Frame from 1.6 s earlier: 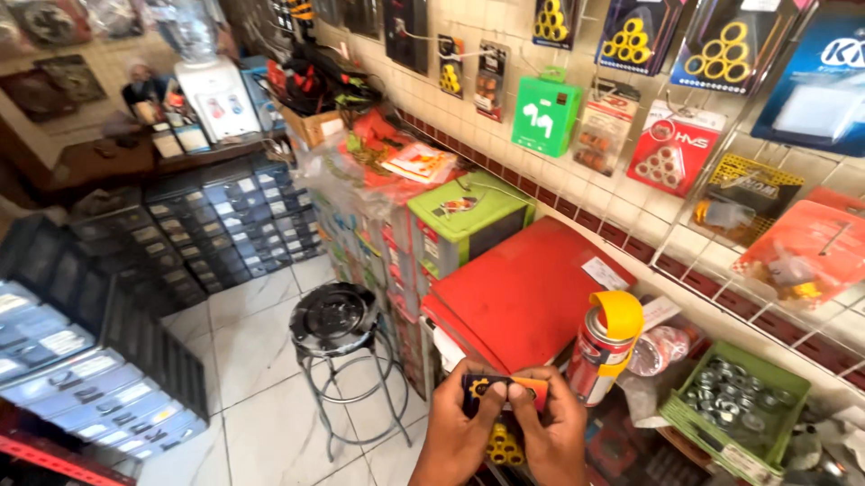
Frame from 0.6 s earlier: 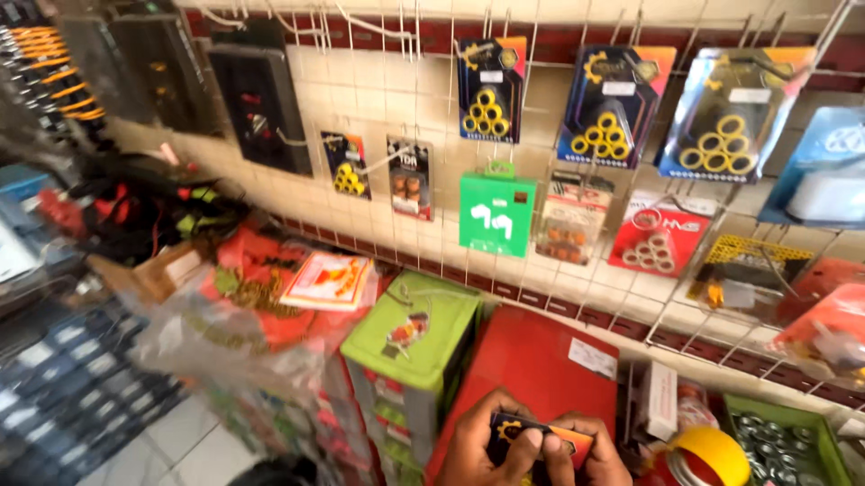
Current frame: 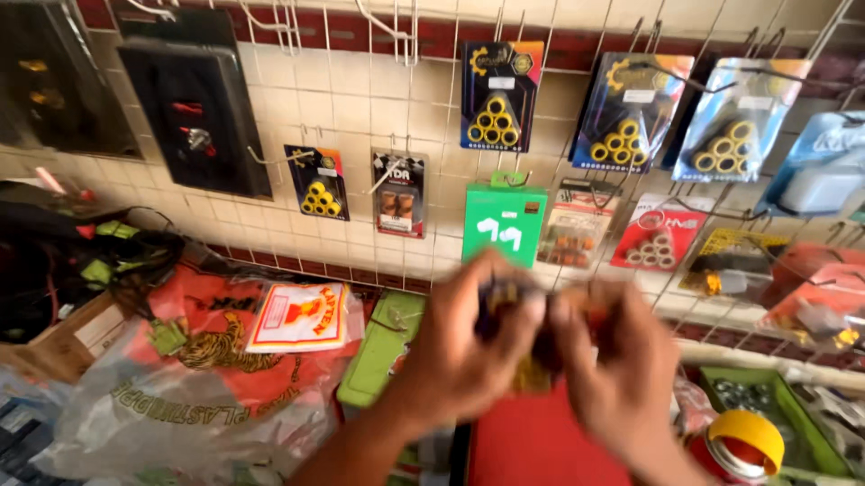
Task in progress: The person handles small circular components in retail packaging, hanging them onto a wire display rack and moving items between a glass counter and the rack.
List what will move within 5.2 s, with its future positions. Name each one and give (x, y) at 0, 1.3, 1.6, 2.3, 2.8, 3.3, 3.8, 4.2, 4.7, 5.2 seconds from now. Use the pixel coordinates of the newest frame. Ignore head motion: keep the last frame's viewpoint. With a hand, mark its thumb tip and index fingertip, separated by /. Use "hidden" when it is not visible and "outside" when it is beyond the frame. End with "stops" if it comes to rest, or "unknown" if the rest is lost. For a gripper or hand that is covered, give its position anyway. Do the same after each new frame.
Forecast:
blister pack of small yellow rollers: (537, 337) (495, 116) (501, 112) (498, 108) (495, 109) stops
left hand: (538, 304)/(524, 303) (497, 68)/(486, 69) (490, 85)/(464, 70) (482, 106)/(460, 90) (469, 122)/(454, 110) (466, 125)/(451, 120) (470, 133)/(447, 124) (473, 140)/(447, 126) (463, 190)/(448, 153) (549, 308)/(558, 314)
right hand: (565, 310)/(571, 304) (518, 74)/(520, 70) (517, 74)/(534, 62) (517, 107)/(545, 73) (522, 127)/(538, 101) (518, 128)/(536, 105) (519, 136)/(534, 110) (523, 138)/(535, 116) (548, 171)/(552, 145) (696, 310)/(675, 294)

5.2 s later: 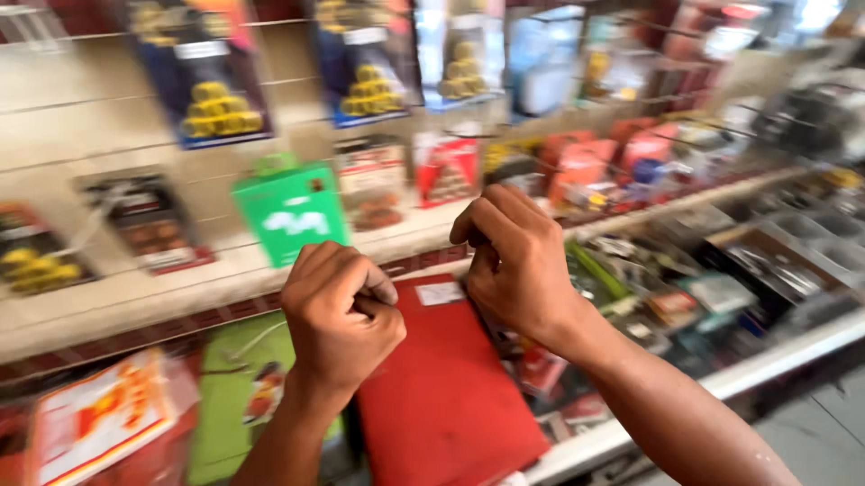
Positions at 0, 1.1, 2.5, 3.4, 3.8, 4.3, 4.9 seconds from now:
left hand: (366, 293)/(372, 299) outside outside outside outside outside outside
right hand: (491, 242)/(469, 235) outside outside outside outside outside outside

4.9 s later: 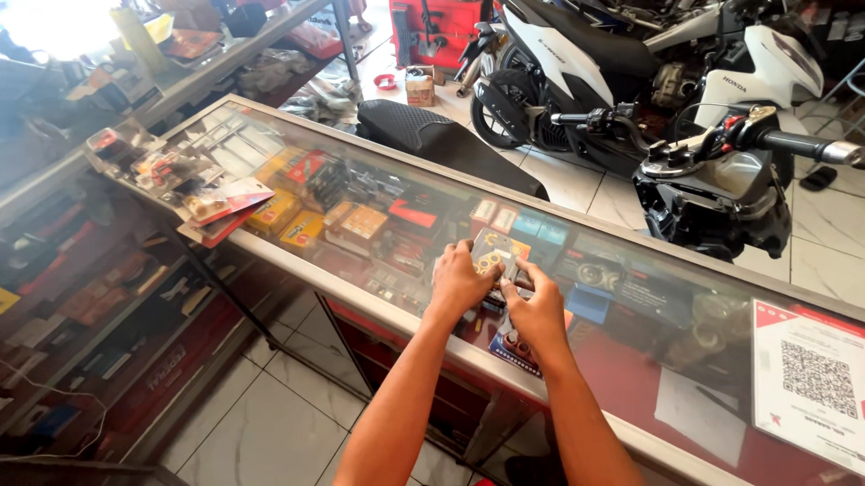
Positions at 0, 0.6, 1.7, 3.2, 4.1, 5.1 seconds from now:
blister pack of large yellow rollers: (495, 262) (472, 238) (342, 482) outside hidden hidden
left hand: (500, 267)/(469, 241) (479, 244)/(459, 229) (353, 483)/(337, 470) unknown
right hand: (505, 282)/(517, 258) (497, 259)/(507, 226) (370, 485)/(336, 440) unknown

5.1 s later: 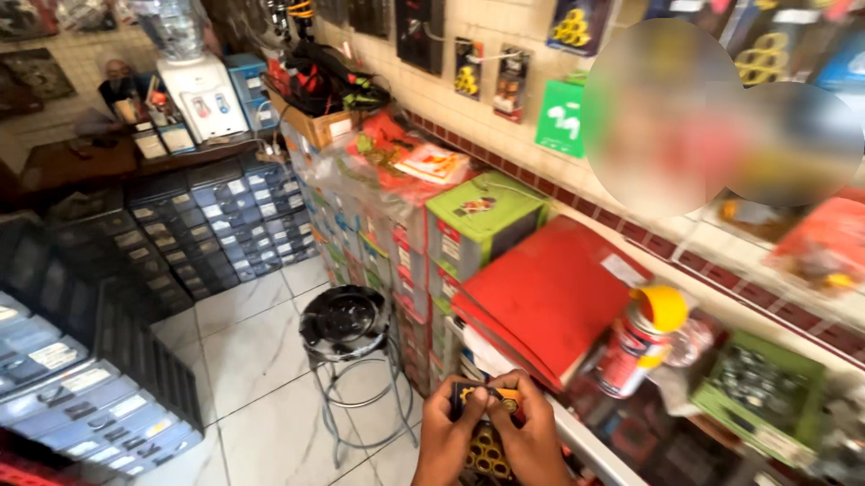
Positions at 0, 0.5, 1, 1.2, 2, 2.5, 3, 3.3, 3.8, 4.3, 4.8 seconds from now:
blister pack of large yellow rollers: (488, 435) (445, 316) (468, 273) (487, 271) (476, 161) (510, 25) outside outside outside stops
left hand: (483, 388)/(480, 395) (439, 277)/(438, 284) (464, 223)/(460, 234) (484, 216)/(479, 223) (441, 91)/(445, 97) outside outside outside outside outside outside
right hand: (487, 398)/(490, 393) (442, 281)/(445, 280) (471, 239)/(475, 234) (493, 242)/(501, 236) (468, 130)/(472, 126) outside outside outside outside outside outside

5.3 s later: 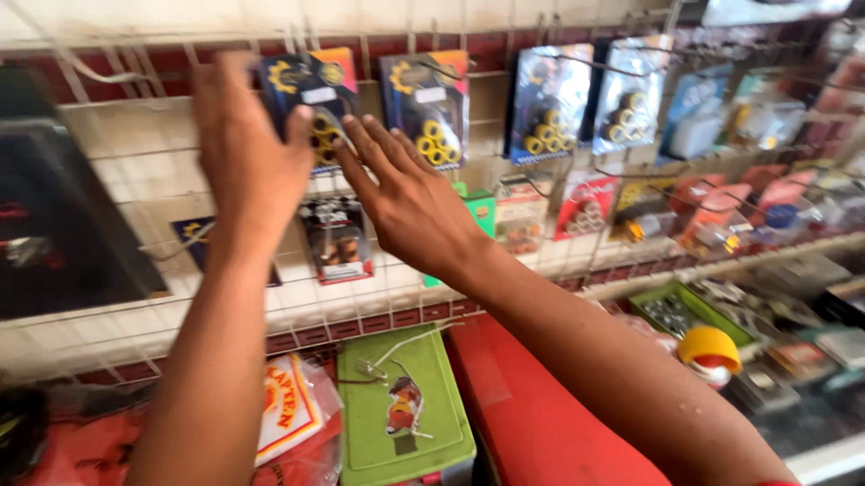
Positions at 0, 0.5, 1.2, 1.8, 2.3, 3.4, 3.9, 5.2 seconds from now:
left hand: (299, 114)/(256, 72) (415, 262)/(382, 250) (505, 254)/(484, 212) (517, 253)/(490, 211) (604, 254)/(632, 225) (660, 257)/(675, 230) (746, 276)/(765, 253) (772, 250)/(781, 182)
right hand: (385, 192)/(344, 139) (550, 296)/(533, 272) (553, 265)/(543, 223) (615, 273)/(621, 226) (762, 252)/(783, 248) (736, 254)/(822, 206) (798, 240)/(857, 213) (792, 231)/(837, 195)

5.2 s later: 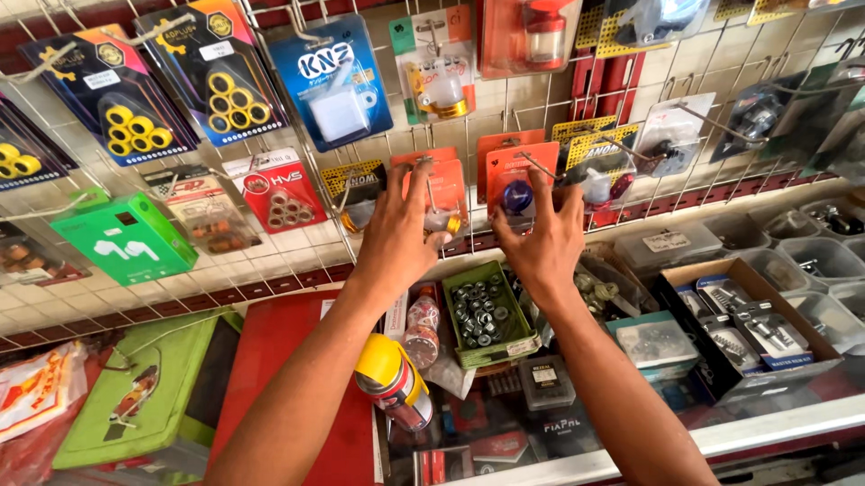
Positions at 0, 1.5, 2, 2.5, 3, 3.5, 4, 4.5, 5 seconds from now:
left hand: (446, 241)/(427, 160) (444, 297)/(386, 217) (569, 241)/(485, 197) (572, 211)/(483, 177) (552, 210)/(485, 179) (556, 212)/(485, 185) (555, 221)/(485, 187) (558, 260)/(484, 220) (528, 229)/(478, 197)
right hand: (500, 213)/(532, 168) (513, 228)/(557, 181) (583, 204)/(653, 155) (582, 203)/(618, 157) (581, 202)/(615, 155) (580, 203)/(616, 154) (571, 208)/(623, 148) (582, 217)/(645, 172) (536, 227)/(564, 180)

